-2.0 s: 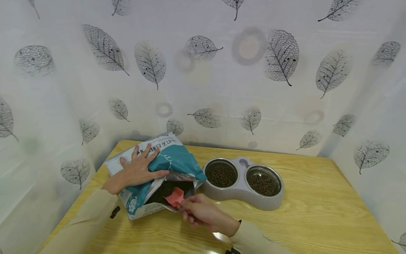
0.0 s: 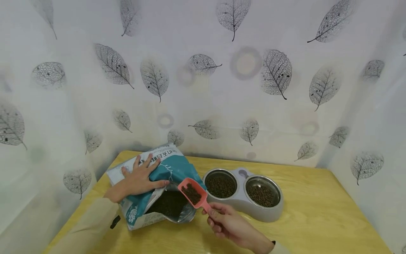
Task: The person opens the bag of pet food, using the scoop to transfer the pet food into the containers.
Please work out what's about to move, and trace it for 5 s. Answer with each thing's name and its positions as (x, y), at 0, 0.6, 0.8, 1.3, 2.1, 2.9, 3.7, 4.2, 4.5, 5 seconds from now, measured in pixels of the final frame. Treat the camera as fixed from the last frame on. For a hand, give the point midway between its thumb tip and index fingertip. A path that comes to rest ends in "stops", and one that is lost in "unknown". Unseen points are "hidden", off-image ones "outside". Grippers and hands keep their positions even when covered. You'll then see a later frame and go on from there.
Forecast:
pink plastic scoop: (198, 198) (254, 192) (271, 194) (276, 195) (274, 190) (212, 207) (189, 212) (181, 210) (179, 210) (188, 214)
right hand: (205, 212) (258, 205) (276, 206) (284, 200) (281, 199) (223, 211) (196, 217) (186, 218) (182, 220) (195, 227)

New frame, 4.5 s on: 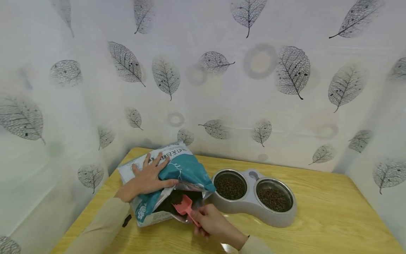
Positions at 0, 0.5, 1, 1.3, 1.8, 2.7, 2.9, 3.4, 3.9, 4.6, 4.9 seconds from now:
pink plastic scoop: (187, 209) (195, 214) (192, 209) (196, 207) (245, 194) (292, 196) (292, 196) (291, 194) (260, 201) (202, 210) (197, 212)
right hand: (190, 220) (202, 228) (201, 225) (207, 222) (254, 210) (305, 210) (305, 210) (304, 204) (269, 217) (211, 222) (201, 220)

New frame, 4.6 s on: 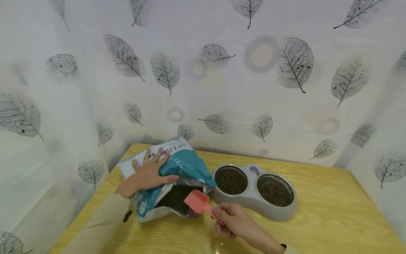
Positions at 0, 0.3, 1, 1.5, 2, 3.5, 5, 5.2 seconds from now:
pink plastic scoop: (203, 205) (197, 206) (184, 201) (188, 207) (196, 204) (290, 192) (255, 195) (231, 203)
right hand: (212, 216) (202, 214) (188, 213) (195, 220) (204, 219) (302, 203) (265, 211) (243, 217)

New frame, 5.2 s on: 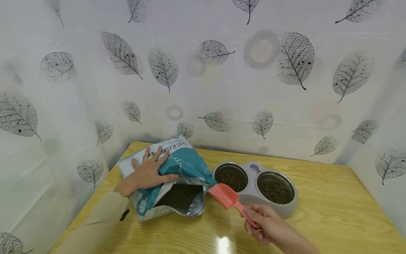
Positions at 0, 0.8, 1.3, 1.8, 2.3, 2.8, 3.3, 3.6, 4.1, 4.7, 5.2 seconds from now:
pink plastic scoop: (232, 201) (194, 203) (188, 200) (187, 203) (190, 204) (187, 200) (188, 202) (195, 199) (233, 184) (286, 187) (284, 191)
right hand: (243, 216) (200, 213) (190, 212) (191, 214) (197, 216) (193, 211) (196, 215) (203, 212) (242, 199) (294, 198) (294, 199)

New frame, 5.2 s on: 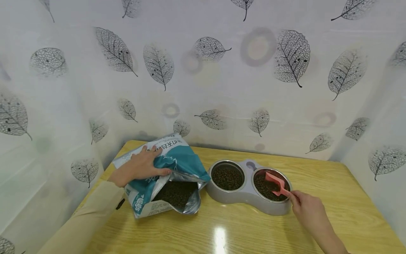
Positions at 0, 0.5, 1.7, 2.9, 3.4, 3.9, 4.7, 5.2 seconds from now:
pink plastic scoop: (280, 188) (286, 182) (196, 207) (188, 200) (189, 198) (216, 186) (287, 183) (307, 185)
right hand: (290, 196) (293, 190) (203, 216) (191, 214) (195, 215) (225, 202) (296, 194) (320, 191)

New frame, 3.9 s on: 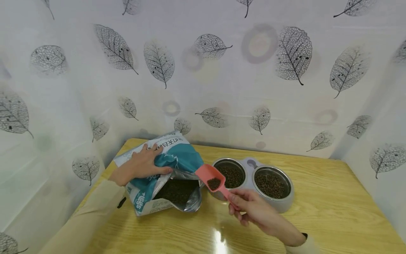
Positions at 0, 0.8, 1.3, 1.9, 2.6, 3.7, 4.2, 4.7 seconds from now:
teal and white pet food bag: (162, 173) (164, 171) (164, 171) (164, 170) (163, 171) (163, 168) (152, 152) (152, 150)
pink plastic scoop: (218, 184) (288, 181) (308, 183) (313, 193) stops
left hand: (167, 157) (168, 189) (157, 202) (151, 213) (152, 214) (147, 206) (104, 130) (112, 122)
right hand: (226, 199) (297, 191) (321, 189) (317, 205) (273, 196) (212, 168) (190, 111) (183, 115)

